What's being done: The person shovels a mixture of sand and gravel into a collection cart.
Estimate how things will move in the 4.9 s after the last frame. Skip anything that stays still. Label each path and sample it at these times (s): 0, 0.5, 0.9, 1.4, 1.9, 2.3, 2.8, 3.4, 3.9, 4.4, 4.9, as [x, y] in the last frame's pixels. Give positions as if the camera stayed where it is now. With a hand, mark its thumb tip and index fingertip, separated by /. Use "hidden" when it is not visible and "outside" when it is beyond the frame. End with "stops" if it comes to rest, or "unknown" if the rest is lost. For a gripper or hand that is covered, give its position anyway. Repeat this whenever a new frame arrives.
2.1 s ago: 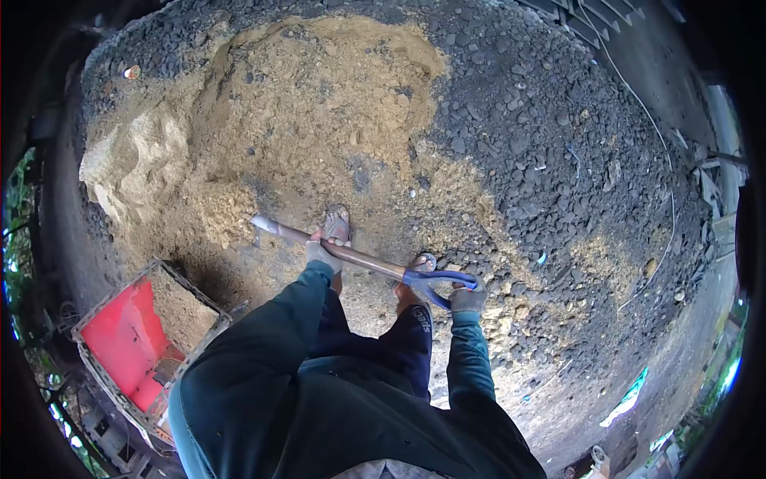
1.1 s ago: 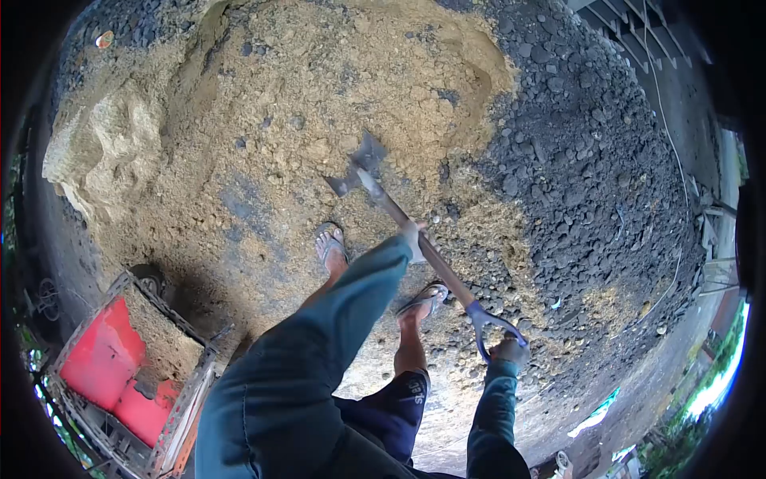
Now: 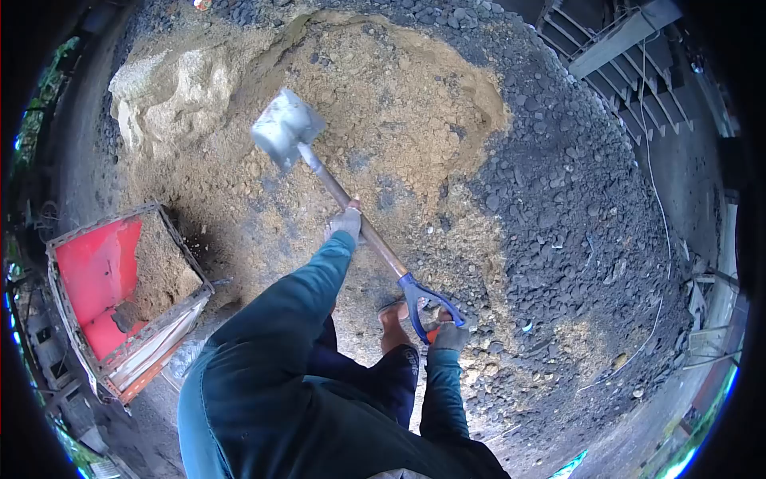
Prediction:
shovel with blue handle: [357, 218] [336, 217] [352, 241] [362, 215] [308, 225] [311, 282] [429, 239] [374, 211] [312, 281] [406, 303] [410, 220]
left hand: [357, 201]/[355, 214] [354, 226]/[357, 230] [359, 235]/[356, 240] [377, 219]/[376, 221] [307, 208]/[314, 216] [296, 245]/[308, 256] [437, 237]/[441, 243] [378, 198]/[377, 203] [274, 229]/[283, 242] [424, 282]/[421, 283] [421, 212]/[416, 215]
right hand: [445, 313]/[449, 309] [450, 304]/[447, 310] [412, 324]/[415, 320] [429, 296]/[430, 296] [420, 281]/[421, 279] [432, 367]/[433, 368] [456, 374]/[455, 374] [460, 314]/[458, 314] [433, 342]/[442, 337] [400, 400]/[401, 404] [437, 337]/[442, 337]

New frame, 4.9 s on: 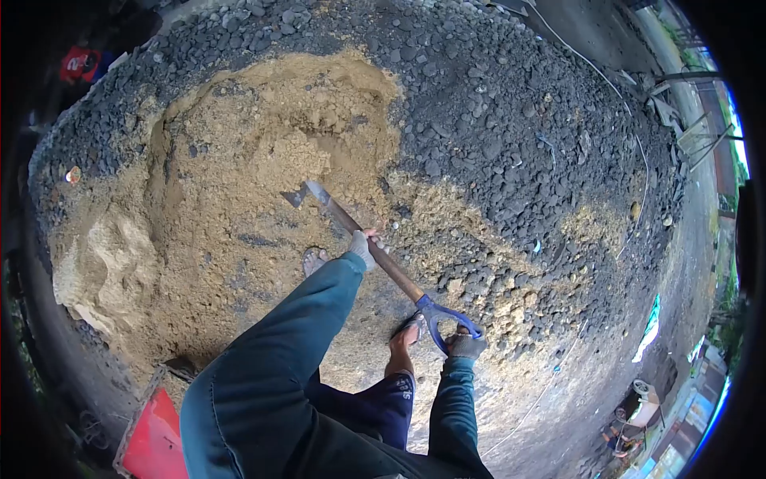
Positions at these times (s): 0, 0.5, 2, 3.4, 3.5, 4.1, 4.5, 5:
shovel with blue handle: [369, 244] [284, 441] [345, 331] [347, 241] [343, 250] [288, 412] [424, 274] [301, 178]
left hand: [373, 229]/[371, 235] [224, 407]/[245, 406] [323, 302]/[333, 313] [350, 224]/[348, 228] [349, 237]/[347, 243] [240, 390]/[264, 390] [443, 282]/[444, 285] [304, 160]/[303, 165]
right hand: [462, 327]/[466, 325] [407, 427]/[411, 425] [457, 361]/[463, 356] [428, 304]/[429, 308] [438, 310]/[440, 313] [440, 373]/[445, 367] [502, 384]/[497, 384] [404, 219]/[408, 224]

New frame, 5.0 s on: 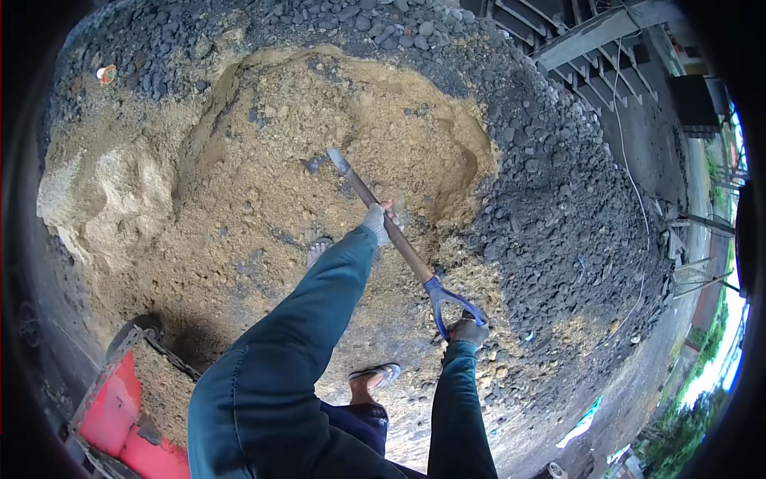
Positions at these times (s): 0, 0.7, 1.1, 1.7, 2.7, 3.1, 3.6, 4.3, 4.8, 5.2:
shovel with blue handle: [385, 222] [228, 403] outside [430, 340] [272, 437] [414, 396] [461, 250] [390, 317] [428, 252] [415, 344]
left hand: [392, 201]/[389, 206] [208, 387]/[225, 394] [167, 469]/[186, 459] [436, 330]/[436, 333] [204, 394]/[228, 395] [352, 298]/[352, 306] [440, 194]/[440, 204] [396, 299]/[393, 298] [427, 232]/[427, 239] [416, 307]/[415, 306]
right hand: [470, 308]/[471, 312] [394, 371]/[397, 363] [429, 476]/[438, 472] [508, 437]/[503, 436] [425, 424]/[434, 422] outside [537, 456]/[555, 418] [413, 477]/[420, 460] [405, 381]/[399, 382] [419, 468]/[414, 470]

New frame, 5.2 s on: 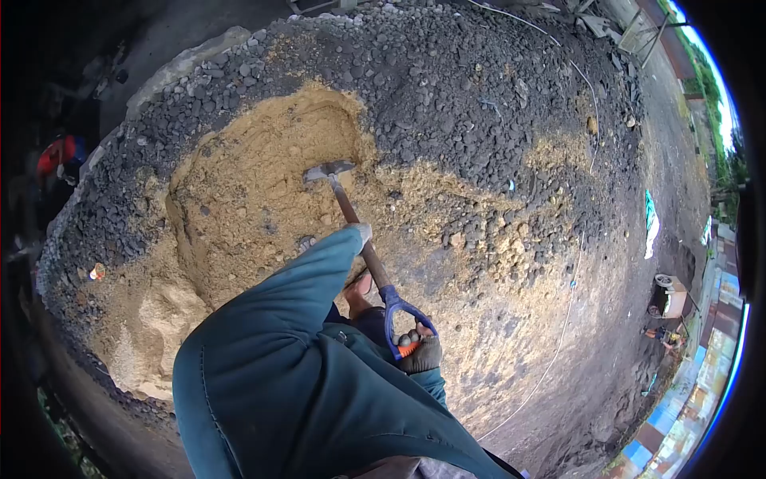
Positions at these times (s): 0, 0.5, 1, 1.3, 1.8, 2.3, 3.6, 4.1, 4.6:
shovel with blue handle: [365, 248] [415, 256] [414, 257] [391, 244] [365, 283] [429, 286] [370, 321] [346, 476] [371, 265]
left hand: [367, 229]/[366, 229] [403, 224]/[404, 227] [418, 239]/[413, 240] [394, 222]/[394, 225] [320, 240]/[322, 245] [433, 278]/[434, 284] [369, 317]/[371, 312] [308, 467]/[314, 456] [375, 253]/[379, 261]
right hand: [421, 325]/[419, 329] [462, 334]/[477, 312] [469, 342]/[483, 319] [424, 321]/[442, 292] [487, 336]/[485, 321] [504, 359]/[506, 359] [503, 249]/[501, 248] [418, 455]/[410, 462] [487, 275]/[488, 278]

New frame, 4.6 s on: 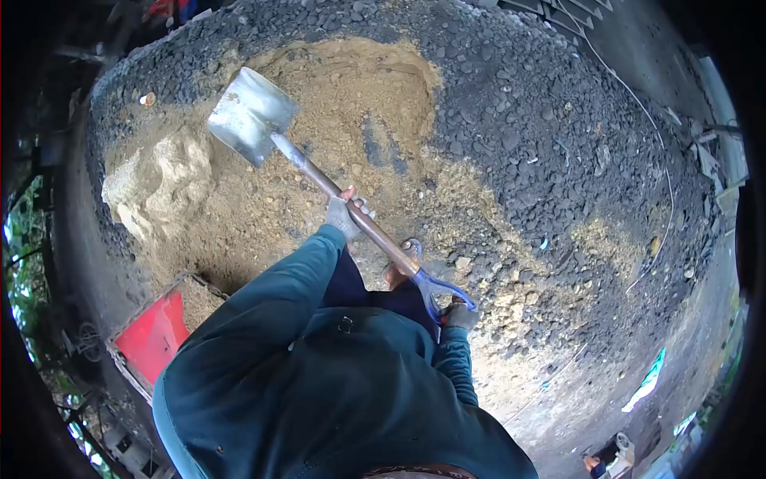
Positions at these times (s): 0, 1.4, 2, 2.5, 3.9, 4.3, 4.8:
shovel with blue handle: [345, 204] [335, 220] [327, 224] [374, 196] [358, 234] [312, 184] [256, 245]
left hand: [352, 191]/[352, 201] [292, 201]/[303, 211] [325, 213]/[328, 220] [379, 190]/[381, 192] [367, 224]/[369, 229] [313, 178]/[316, 177] [233, 245]/[244, 248]
right hand: [456, 297]/[455, 301] [437, 230]/[443, 226] [439, 278]/[440, 274] [423, 280]/[422, 282] [466, 292]/[461, 291] [381, 213]/[385, 215] [337, 215]/[338, 204]

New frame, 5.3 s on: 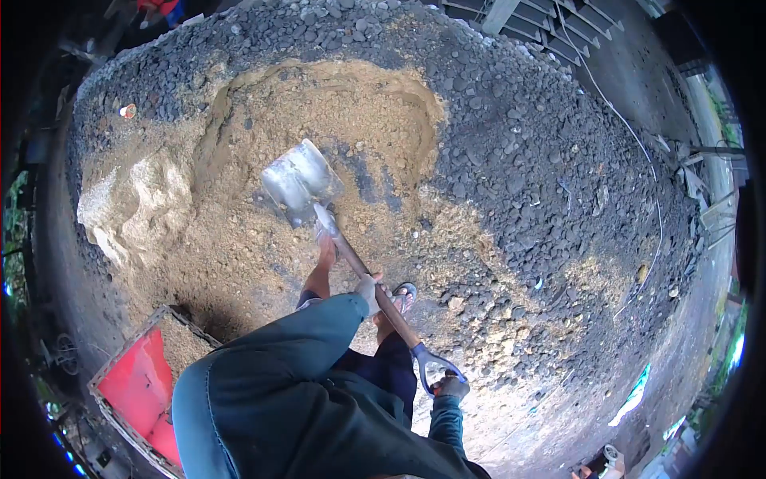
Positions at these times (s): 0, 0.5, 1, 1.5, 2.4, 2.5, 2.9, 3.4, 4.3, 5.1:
shovel with blue handle: [366, 277] [381, 196] [347, 248] [293, 311] [286, 280] [284, 262] [312, 197] [532, 224] [371, 192] [359, 211]
left hand: [379, 276]/[380, 283] [389, 191]/[389, 192] [323, 218]/[329, 231] [281, 284]/[284, 289] [151, 308]/[161, 322] [145, 313]/[157, 329] [155, 217]/[164, 240] [412, 187]/[405, 206] [218, 217]/[226, 238] [200, 266]/[209, 285]
right hand: [455, 372]/[449, 371] [421, 281]/[419, 283] [446, 293]/[453, 290] [426, 366]/[405, 342] [323, 251]/[321, 251] [301, 245]/[297, 246] [323, 189]/[324, 192] [561, 211]/[558, 213] [392, 177]/[387, 180] [351, 204]/[351, 207]

